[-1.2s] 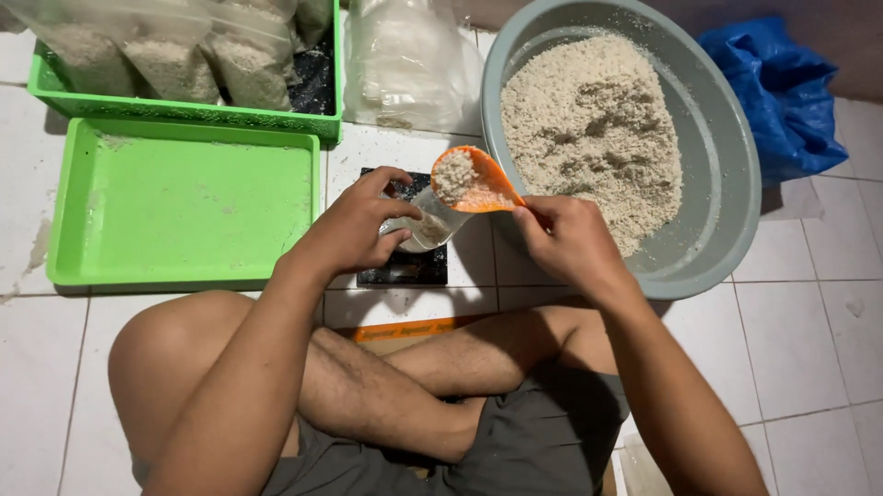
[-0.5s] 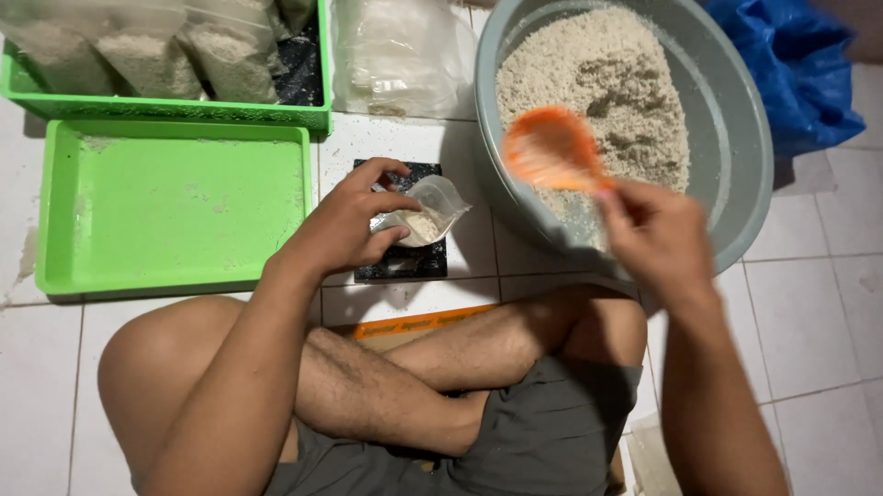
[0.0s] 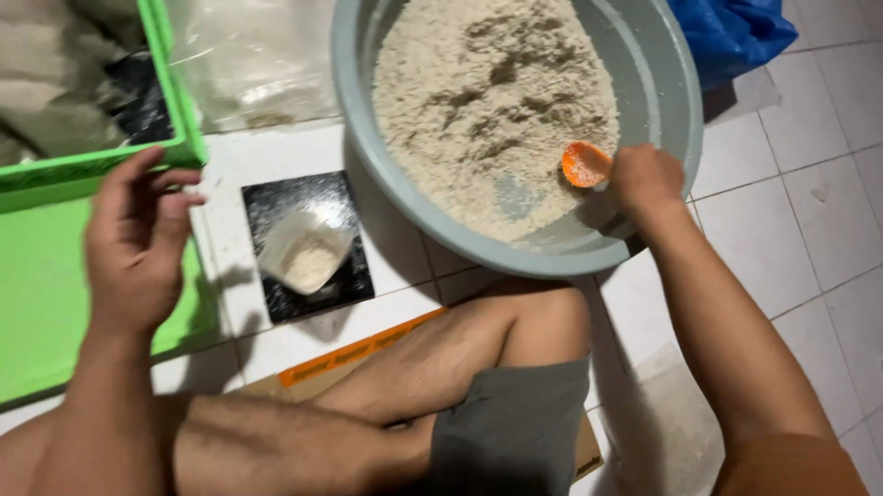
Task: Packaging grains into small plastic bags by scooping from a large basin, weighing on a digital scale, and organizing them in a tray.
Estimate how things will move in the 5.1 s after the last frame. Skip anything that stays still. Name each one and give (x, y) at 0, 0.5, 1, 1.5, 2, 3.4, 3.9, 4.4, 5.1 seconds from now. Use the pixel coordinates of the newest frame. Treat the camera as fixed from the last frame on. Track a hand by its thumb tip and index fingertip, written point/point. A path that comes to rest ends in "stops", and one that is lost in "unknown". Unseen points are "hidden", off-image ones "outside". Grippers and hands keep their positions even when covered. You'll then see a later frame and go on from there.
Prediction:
orange plastic scoop: (585, 164) (551, 166) (530, 153) (329, 201) (329, 215) (566, 139) (367, 197) (326, 207) (535, 149)
left hand: (179, 202)/(160, 155) (193, 199)/(176, 165) (256, 246)/(237, 195) (257, 242)/(254, 213) (248, 243)/(241, 207) (239, 254)/(232, 197) (253, 272)/(247, 214) (246, 269)/(224, 192) (245, 270)/(232, 199)
right hand: (630, 178)/(632, 178) (587, 181)/(595, 176) (595, 185)/(594, 181) (400, 235)/(395, 220) (407, 251)/(403, 238) (616, 175)/(614, 165) (437, 235)/(434, 219) (401, 228)/(389, 221) (585, 190)/(591, 180)

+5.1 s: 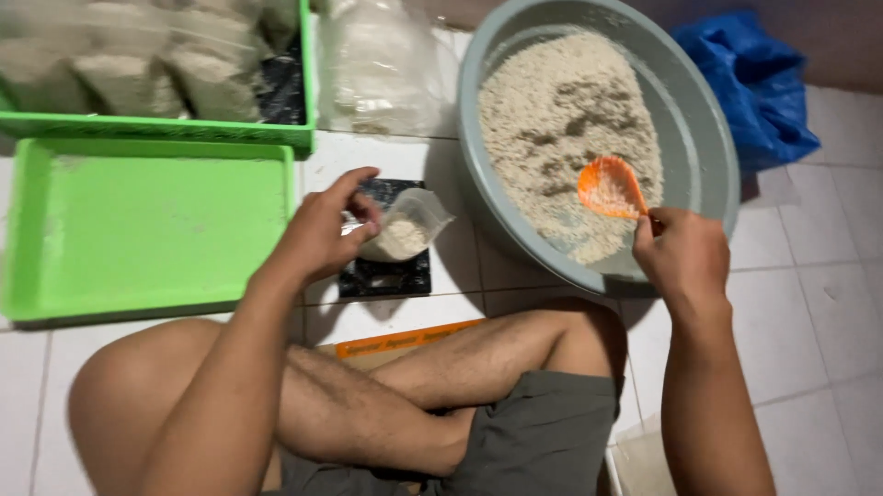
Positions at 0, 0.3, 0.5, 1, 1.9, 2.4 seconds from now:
orange plastic scoop: (610, 187) (619, 227) (591, 231) (584, 221) (447, 198) (448, 200)
left hand: (371, 233)/(378, 175) (363, 243)/(377, 178) (355, 243)/(363, 187) (346, 237)/(352, 189) (366, 230)/(374, 176) (365, 234)/(377, 167)
right hand: (649, 225)/(653, 219) (658, 234)/(658, 234) (624, 234)/(627, 234) (627, 236)/(624, 231) (501, 233)/(496, 220) (508, 226)/(505, 216)

